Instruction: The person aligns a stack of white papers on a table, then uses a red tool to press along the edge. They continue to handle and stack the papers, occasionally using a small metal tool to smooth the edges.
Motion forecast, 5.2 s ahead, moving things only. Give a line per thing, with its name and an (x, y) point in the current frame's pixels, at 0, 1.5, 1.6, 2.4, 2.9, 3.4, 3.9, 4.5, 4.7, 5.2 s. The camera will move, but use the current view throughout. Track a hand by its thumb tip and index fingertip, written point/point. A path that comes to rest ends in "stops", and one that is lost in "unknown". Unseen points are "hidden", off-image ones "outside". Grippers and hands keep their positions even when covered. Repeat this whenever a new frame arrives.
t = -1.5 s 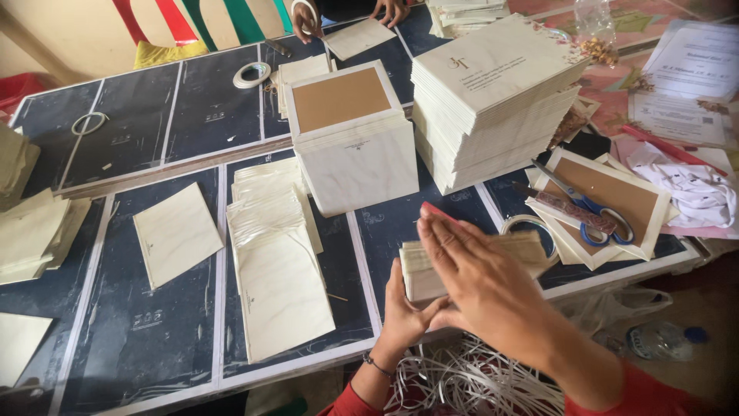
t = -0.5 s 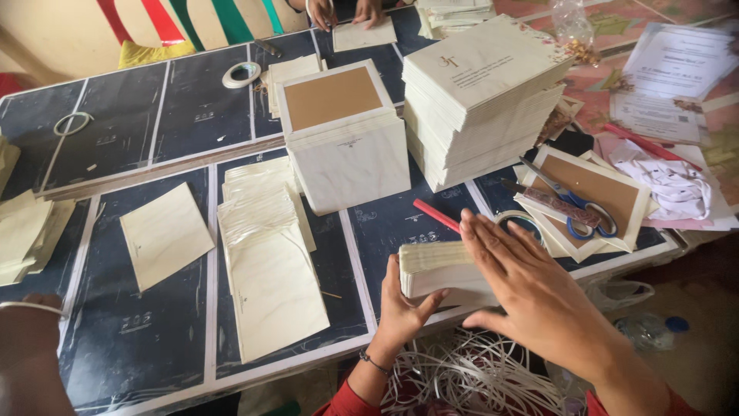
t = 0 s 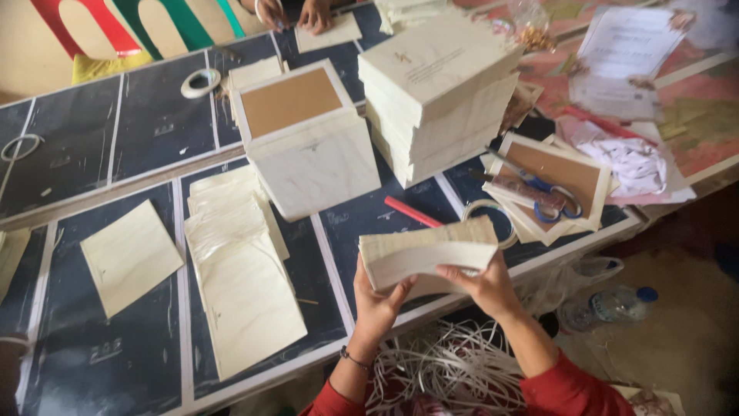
stack of cream paper cards: (428, 259) (402, 277) (401, 275) (406, 265) (394, 263) (413, 236) (412, 280) (401, 266) (397, 264) (405, 255)
left hand: (417, 277)/(389, 250) (368, 264)/(374, 267) (366, 261)/(371, 265) (369, 284)/(358, 285) (357, 234)/(365, 231) (387, 276)/(378, 266) (377, 265)/(382, 253) (365, 234)/(368, 228) (362, 239)/(364, 226) (379, 261)/(362, 249)
right hand: (437, 276)/(446, 243) (410, 267)/(418, 260) (414, 267)/(423, 261) (418, 253)/(418, 243) (405, 255)/(406, 238) (429, 240)/(439, 229) (496, 250)/(483, 192) (413, 231)/(416, 218) (420, 244)/(413, 218) (427, 270)/(426, 223)

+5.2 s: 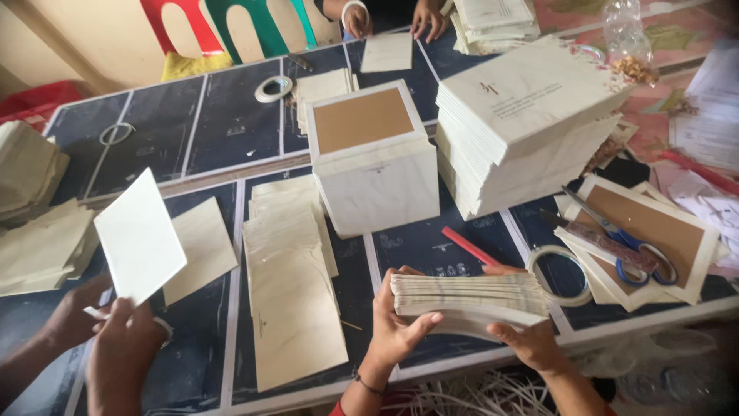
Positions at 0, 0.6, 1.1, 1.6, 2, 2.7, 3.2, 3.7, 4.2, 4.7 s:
stack of cream paper cards: (468, 305) (458, 303) (442, 308) (444, 315) (448, 310) (444, 314) (443, 317) (444, 317) (444, 311) (443, 311)
left hand: (440, 311)/(421, 291) (442, 265)/(428, 259) (416, 250)/(409, 249) (414, 256)/(413, 261) (426, 270)/(415, 266) (412, 292)/(421, 273) (416, 302)/(415, 275) (417, 306)/(415, 286) (425, 315)/(415, 294) (422, 318)/(418, 295)
right hand: (491, 325)/(492, 270) (473, 273)/(477, 266) (457, 260)/(473, 267) (450, 253)/(466, 255) (458, 261)/(464, 269) (472, 289)/(475, 268) (474, 293)/(478, 270) (470, 302)/(476, 279) stops

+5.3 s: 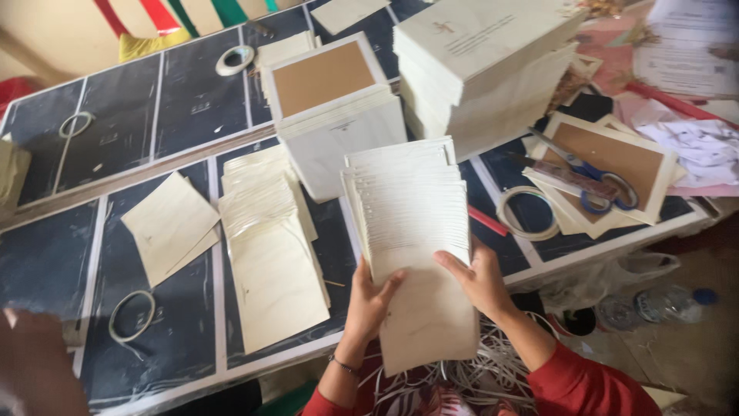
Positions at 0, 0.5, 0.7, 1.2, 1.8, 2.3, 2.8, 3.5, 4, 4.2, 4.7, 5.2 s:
stack of cream paper cards: (415, 254) (417, 242) (424, 255) (422, 264) (413, 272) (422, 283) (417, 285) (414, 274) (415, 263) (415, 263) (412, 262) (425, 285)
long red cutter tool: (476, 215) (456, 197) (524, 190) (545, 193) (540, 203) stops
left hand: (411, 271)/(392, 245) (373, 265)/(395, 228) (387, 273)/(409, 245) (418, 271)/(406, 246) (400, 283)/(385, 259) (396, 276)/(392, 263) (398, 278)/(393, 263) (398, 282)/(387, 249) (401, 289)/(391, 258) (402, 290)/(388, 255) (399, 288)/(381, 252) (400, 291)/(385, 266)
right hand: (432, 256)/(446, 235) (482, 219)/(485, 218) (539, 218)/(547, 212) (541, 215)/(541, 209) (439, 264)/(449, 254) (439, 248)/(462, 198) (387, 295)/(389, 227) (396, 300)/(391, 248) (438, 223)/(428, 214) (439, 224)/(431, 209) (441, 209)/(448, 181) (403, 201)/(398, 192)

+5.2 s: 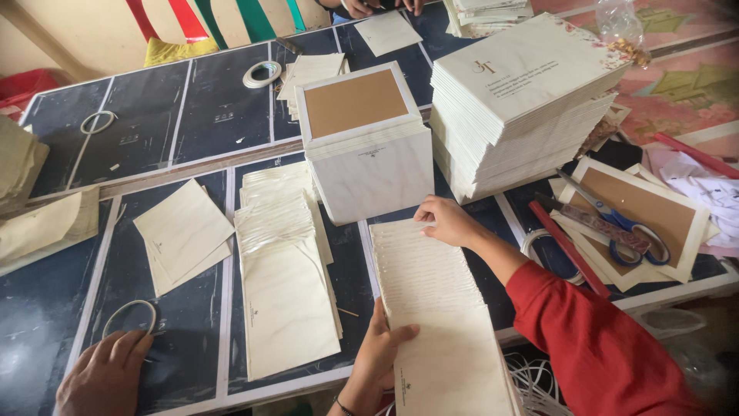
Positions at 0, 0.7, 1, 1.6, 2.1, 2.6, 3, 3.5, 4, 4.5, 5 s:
right hand: (421, 233)/(416, 223) (414, 232)/(417, 222) (413, 226)/(415, 219) (409, 234)/(409, 225) (416, 228)/(405, 222) (434, 208)/(424, 210) (438, 202)/(429, 212) (433, 204)/(426, 202) (429, 204)/(425, 201) (426, 269)/(426, 273) (424, 336)/(419, 318)

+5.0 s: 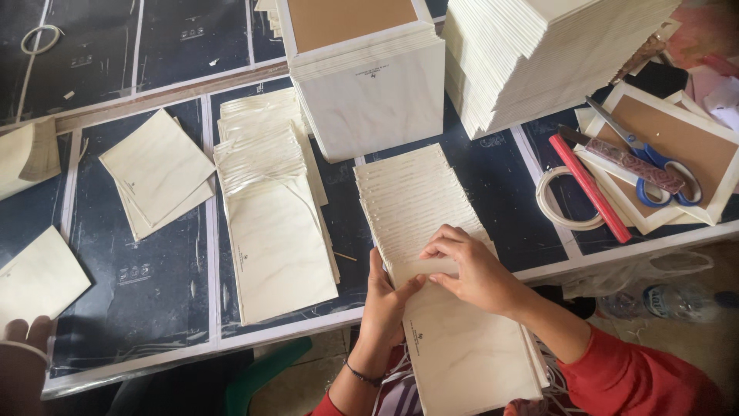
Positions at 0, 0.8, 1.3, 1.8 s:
right hand: (427, 280)/(423, 261) (483, 279)/(495, 254) (490, 270)/(493, 248) (435, 274)/(428, 259)

